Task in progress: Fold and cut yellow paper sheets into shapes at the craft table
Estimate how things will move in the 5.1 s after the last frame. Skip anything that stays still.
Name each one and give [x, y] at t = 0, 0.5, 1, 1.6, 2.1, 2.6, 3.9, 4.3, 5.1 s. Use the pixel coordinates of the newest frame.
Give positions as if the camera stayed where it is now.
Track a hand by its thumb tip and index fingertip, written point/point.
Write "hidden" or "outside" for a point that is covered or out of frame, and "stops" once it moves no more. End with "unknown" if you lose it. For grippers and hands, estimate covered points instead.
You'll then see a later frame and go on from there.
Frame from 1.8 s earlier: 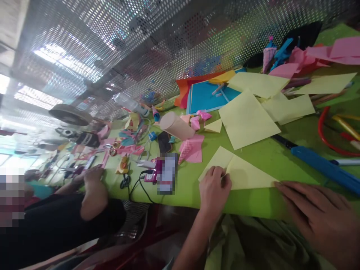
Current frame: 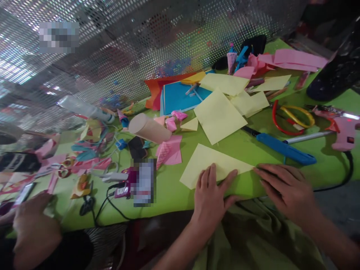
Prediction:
creased yellow paper sheet: [215, 163] [215, 162] [214, 165] [210, 166] [205, 171] [202, 173] [219, 181] [217, 187] [216, 183]
left hand: [236, 195]/[235, 170] [239, 197]/[230, 173] [222, 206]/[217, 179] [223, 229]/[215, 190] [222, 212]/[220, 185] [210, 217]/[213, 197] [170, 178]/[165, 158] [210, 212]/[209, 183] [191, 196]/[207, 182]
right hand: [264, 180]/[255, 169] [241, 193]/[228, 178] [243, 190]/[230, 176] [243, 188]/[228, 176] unknown

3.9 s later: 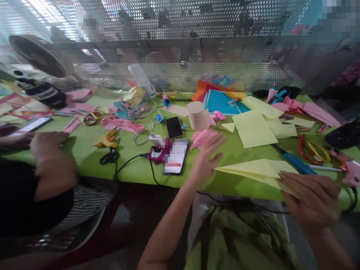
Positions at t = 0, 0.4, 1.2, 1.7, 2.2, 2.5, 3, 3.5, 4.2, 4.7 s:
creased yellow paper sheet: [262, 171] [252, 179] [245, 177] [245, 177] [246, 179] [245, 178] [241, 167] stops
left hand: [225, 154]/[228, 138] [238, 198]/[250, 171] [222, 181]/[241, 173] [228, 193]/[240, 177] [229, 192]/[234, 181] [227, 189]/[233, 182] [229, 175]/[230, 179] [227, 175]/[228, 177] [257, 200]/[254, 179] [247, 195]/[247, 179]
right hand: [281, 184]/[278, 180] [256, 195]/[248, 188] [274, 189]/[263, 183] [273, 188]/[261, 177] [277, 185]/[263, 177] [275, 185]/[265, 177] unknown

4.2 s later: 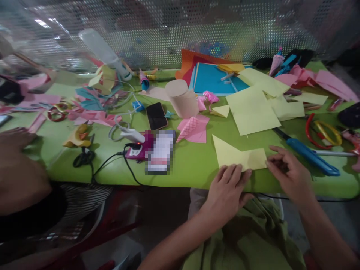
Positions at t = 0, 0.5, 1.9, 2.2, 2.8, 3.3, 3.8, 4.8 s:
creased yellow paper sheet: [235, 156] [237, 156] [238, 156] [240, 165] [240, 161] [234, 153] [233, 151] [236, 151]
blue utility knife: [309, 154] [309, 154] [309, 154] [309, 154] [309, 154] [309, 154] [309, 154] [300, 153]
left hand: [254, 196]/[252, 172] [243, 191]/[243, 172] [223, 172]/[233, 150] [220, 175]/[233, 172] [222, 172]/[232, 170] [221, 160]/[226, 147] [225, 166]/[233, 160] [258, 188]/[259, 162]
right hand: [269, 163]/[271, 149] [265, 184]/[256, 170] [268, 169]/[266, 155] [280, 180]/[269, 175] [274, 171]/[267, 166] [267, 161]/[266, 147] [278, 176]/[270, 164] [312, 166]/[307, 149]

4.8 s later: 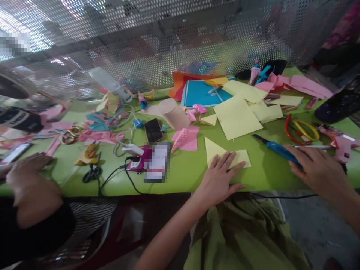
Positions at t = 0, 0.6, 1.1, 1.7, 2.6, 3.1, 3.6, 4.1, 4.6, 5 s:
blue utility knife: [281, 151] [278, 161] [278, 167] [283, 172] [283, 171] [283, 175] [280, 178] [269, 182] [266, 182] [259, 183]
right hand: [292, 162]/[285, 146] [288, 168]/[282, 157] [284, 173]/[275, 160] [287, 179]/[277, 165] [288, 177]/[275, 162] [288, 181]/[275, 167] [285, 184]/[272, 170] [277, 188]/[266, 173] [273, 188]/[263, 173] [268, 190]/[257, 174]

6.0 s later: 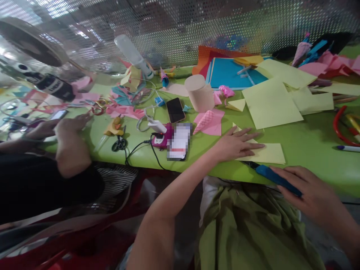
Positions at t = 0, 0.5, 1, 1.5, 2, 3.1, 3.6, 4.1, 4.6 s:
creased yellow paper sheet: [254, 149] [254, 150] [250, 145] [246, 136] [250, 142] [257, 128] [260, 130] [274, 134] [269, 138]
blue utility knife: [273, 176] [267, 176] [262, 180] [330, 149] [343, 153] [320, 146] [320, 139] [333, 146] [333, 146]
yellow paper offcut strip: hidden hidden [264, 154] [262, 153] [262, 154] outside [357, 246] hidden hidden
left hand: [254, 154]/[264, 145] [254, 154]/[264, 145] [253, 155]/[264, 145] [246, 145]/[262, 135] [247, 144]/[264, 132] [246, 128]/[242, 127] [250, 128]/[245, 128] [274, 161]/[259, 125] [249, 141]/[247, 134]
right hand: [282, 186]/[274, 169] [273, 184]/[266, 167] [272, 187]/[262, 172] [332, 159]/[331, 142] [281, 146]/[281, 130] [329, 153]/[322, 139] [316, 141]/[310, 129] [286, 136]/[300, 148] unknown

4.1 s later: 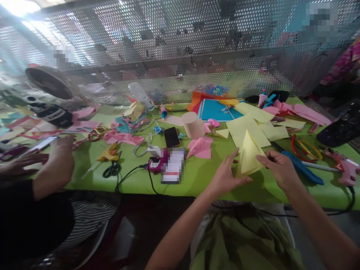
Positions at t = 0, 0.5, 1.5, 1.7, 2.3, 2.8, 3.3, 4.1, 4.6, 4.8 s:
creased yellow paper sheet: [249, 155] [246, 158] [245, 172] [246, 175] [242, 173] stops
left hand: [251, 177]/[239, 149] [232, 162]/[230, 156] [226, 188]/[240, 181] [233, 206]/[243, 185] [230, 182]/[230, 185] [224, 176]/[223, 169] [224, 176]/[223, 169] [226, 173]/[225, 171] stops

